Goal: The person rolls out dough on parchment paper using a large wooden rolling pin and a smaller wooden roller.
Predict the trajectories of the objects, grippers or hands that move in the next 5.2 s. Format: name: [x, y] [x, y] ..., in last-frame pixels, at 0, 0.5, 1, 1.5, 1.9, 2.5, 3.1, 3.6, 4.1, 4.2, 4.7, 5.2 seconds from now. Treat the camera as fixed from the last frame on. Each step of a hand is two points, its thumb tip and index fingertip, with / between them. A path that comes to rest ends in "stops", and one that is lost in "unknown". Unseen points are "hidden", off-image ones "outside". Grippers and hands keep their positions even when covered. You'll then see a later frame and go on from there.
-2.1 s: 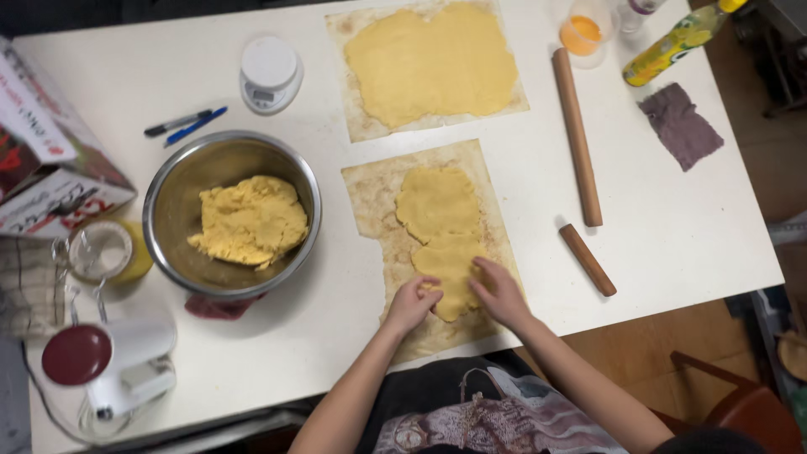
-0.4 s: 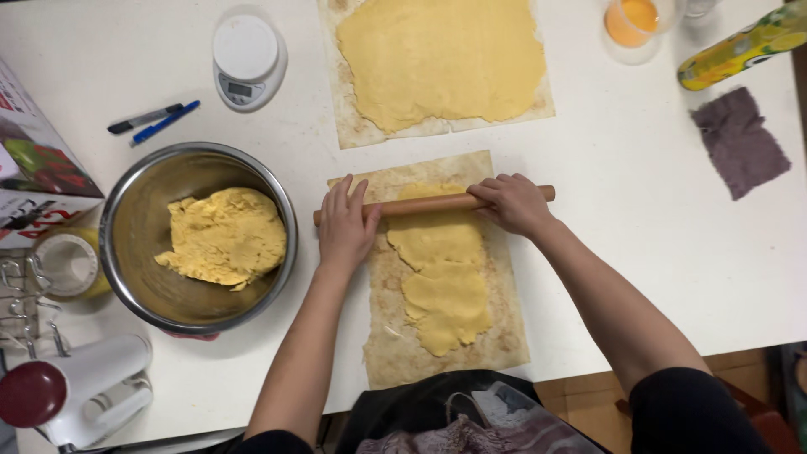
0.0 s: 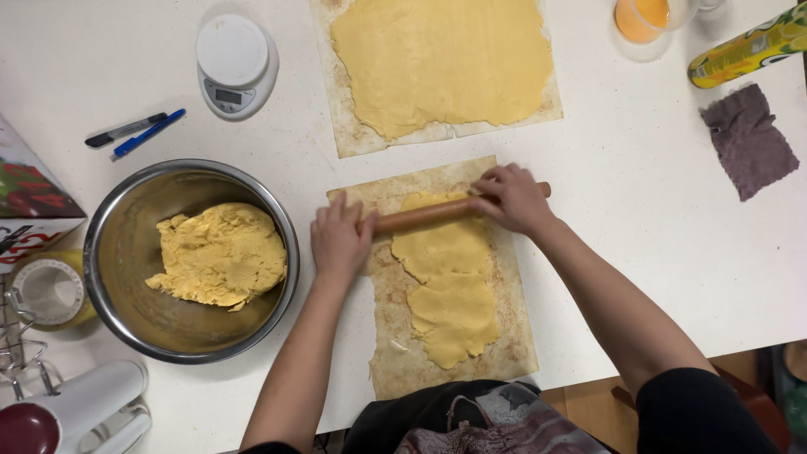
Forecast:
long wooden rolling pin: [431, 214] [426, 226] [440, 263] [439, 268] [442, 295] [449, 293] [459, 334] [458, 340] [461, 372] [460, 375] [467, 381] [463, 358]
left hand: [376, 223]/[361, 202] [368, 223]/[345, 195] [399, 297]/[357, 266] [388, 236]/[360, 209] [401, 286]/[370, 259] [405, 258]/[376, 231] [424, 339]/[390, 310] [423, 306]/[398, 276] [432, 365]/[409, 331] [431, 368]/[409, 334] [434, 387]/[424, 357] [432, 394]/[423, 375]
right hand: [471, 204]/[473, 188] [469, 203]/[486, 163] [492, 276]/[516, 226] [481, 222]/[507, 185] [490, 272]/[520, 234] [478, 244]/[502, 205] [495, 330]/[518, 289] [481, 300]/[506, 260] [491, 356]/[506, 318] [493, 362]/[506, 323] [510, 369]/[506, 348] [516, 380]/[511, 357]

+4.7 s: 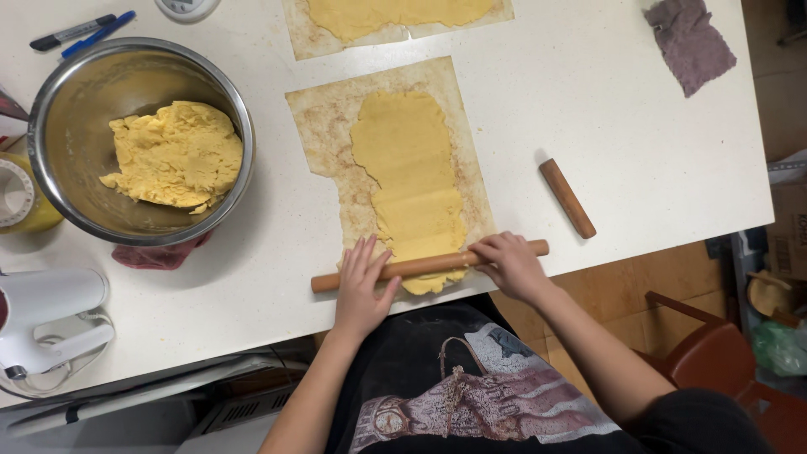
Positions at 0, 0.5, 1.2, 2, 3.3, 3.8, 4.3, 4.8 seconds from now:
long wooden rolling pin: [430, 265] [428, 251] [434, 249] [506, 225] [457, 191] [477, 204] [476, 183] [491, 179]
small piece of yellow dough: hidden hidden hidden [438, 269] [205, 252] hidden hidden hidden
left hand: [399, 278]/[389, 250] [396, 279]/[387, 262] [400, 308]/[394, 287] [464, 279]/[443, 253] [148, 234]/[176, 228] [273, 227]/[253, 203] [412, 277]/[416, 246] [396, 246]/[395, 242]
right hand: [476, 266]/[471, 247] [480, 270]/[475, 252] [494, 280]/[486, 262] [537, 264]/[524, 255] [484, 236]/[472, 233] [475, 255]/[474, 259] [477, 226]/[471, 233] [499, 220]/[492, 227]

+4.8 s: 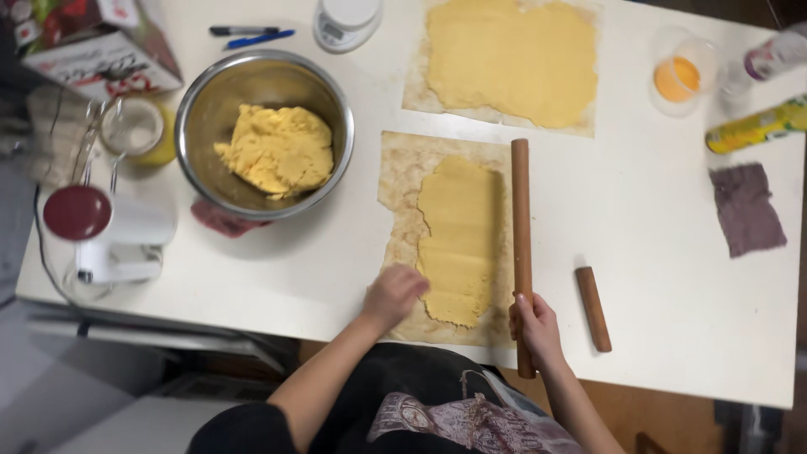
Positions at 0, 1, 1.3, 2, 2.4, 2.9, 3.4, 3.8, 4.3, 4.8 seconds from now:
long wooden rolling pin: [523, 259] [457, 261] [458, 273] [452, 264] [437, 239] [411, 226] [361, 221] [326, 175] [292, 152] [304, 161]
left hand: [421, 289]/[422, 285] [421, 252]/[418, 221] [386, 257]/[391, 237] [490, 289]/[491, 280] [303, 157]/[300, 150] [374, 249]/[375, 236] [394, 254]/[398, 250] [253, 166]/[236, 133] [325, 168]/[334, 167] [309, 189]/[327, 176]
right hand: [520, 297]/[511, 301] [491, 301]/[501, 282] [492, 303]/[494, 280] [491, 305]/[510, 279] [481, 300]/[506, 275] [451, 306]/[469, 278] [422, 292]/[439, 259] [383, 248]/[397, 214] [366, 260]/[377, 210] [367, 234]/[357, 246]

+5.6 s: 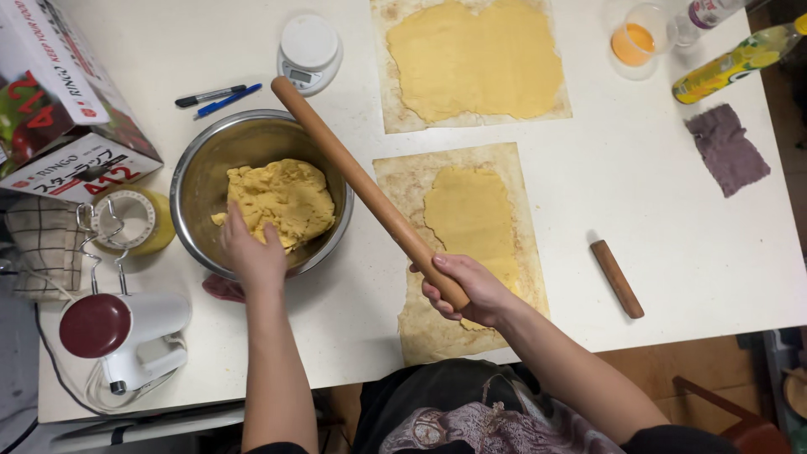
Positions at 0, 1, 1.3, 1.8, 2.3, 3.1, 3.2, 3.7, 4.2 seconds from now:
long wooden rolling pin: [371, 194] [313, 190] [295, 203] [303, 209] [398, 245] [381, 268] [388, 261] [383, 270] [401, 271]
left hand: [276, 218]/[286, 225] [279, 224]/[232, 188] [357, 216]/[328, 199] [274, 161]/[272, 163] [201, 149]/[211, 154] [222, 154]/[209, 153] [236, 154]/[223, 149] [288, 201]/[274, 187] [270, 189]/[269, 177]
right hand: [436, 255]/[414, 272] [377, 260]/[378, 250] [374, 274]/[376, 248] [382, 279]/[381, 248] [479, 323]/[471, 289] [460, 333]/[446, 310] [467, 332]/[453, 307] [462, 339]/[453, 313] [487, 348]/[475, 320]

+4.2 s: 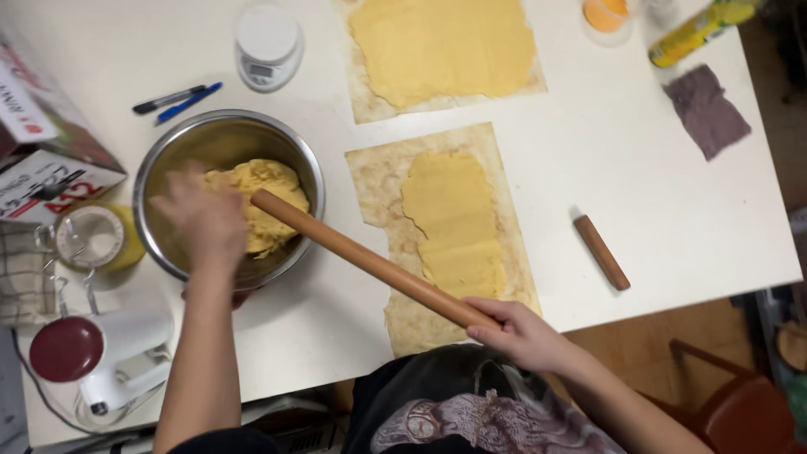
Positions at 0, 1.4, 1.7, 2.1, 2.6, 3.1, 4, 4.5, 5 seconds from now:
long wooden rolling pin: [381, 266] [472, 226] [464, 214] [458, 203] [454, 190] [449, 184] [464, 212] [455, 189] [466, 213]
left hand: [236, 194]/[233, 181] [410, 218]/[385, 197] [400, 192]/[377, 172] [392, 200]/[380, 188] [390, 168]/[365, 153] [386, 142]/[362, 128] [405, 226]/[375, 205] [398, 165]/[371, 147] [403, 216]/[372, 198]
right hand: [471, 337]/[460, 309] [527, 219]/[536, 187] [519, 185]/[532, 158] [523, 189]/[534, 163] [505, 160]/[519, 138] [495, 135]/[513, 115] [520, 225]/[531, 191] [501, 158]/[513, 134] [519, 220]/[528, 185]

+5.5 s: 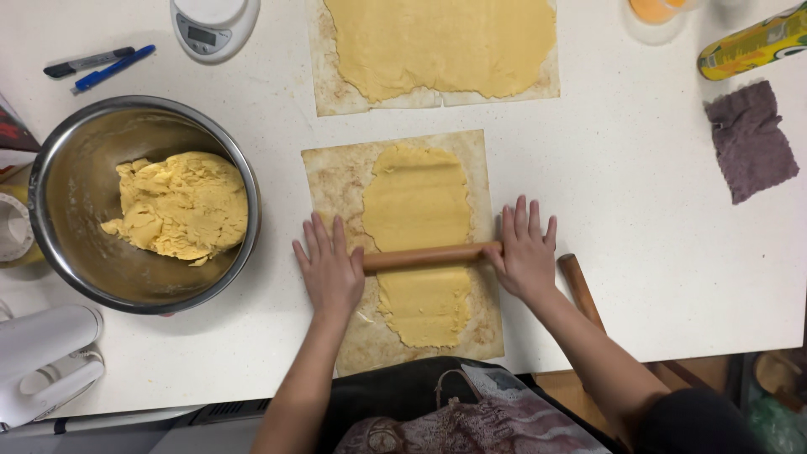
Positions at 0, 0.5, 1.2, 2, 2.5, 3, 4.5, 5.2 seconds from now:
long wooden rolling pin: [426, 257] [438, 273] [442, 306] [444, 327] [446, 353] [462, 371] [220, 276] [169, 258]
left hand: [360, 244]/[332, 215] [367, 228]/[339, 199] [372, 303]/[342, 277] [387, 299]/[360, 269] [386, 350]/[360, 319] [424, 377]/[409, 343] [192, 234]/[189, 241] [247, 254]/[216, 218]
right hand: [484, 244]/[508, 203] [481, 232]/[509, 193] [480, 312]/[508, 273] [474, 305]/[496, 266] [485, 361]/[494, 328] [514, 362]/[511, 360] [288, 251]/[266, 244] [242, 232]/[219, 225]

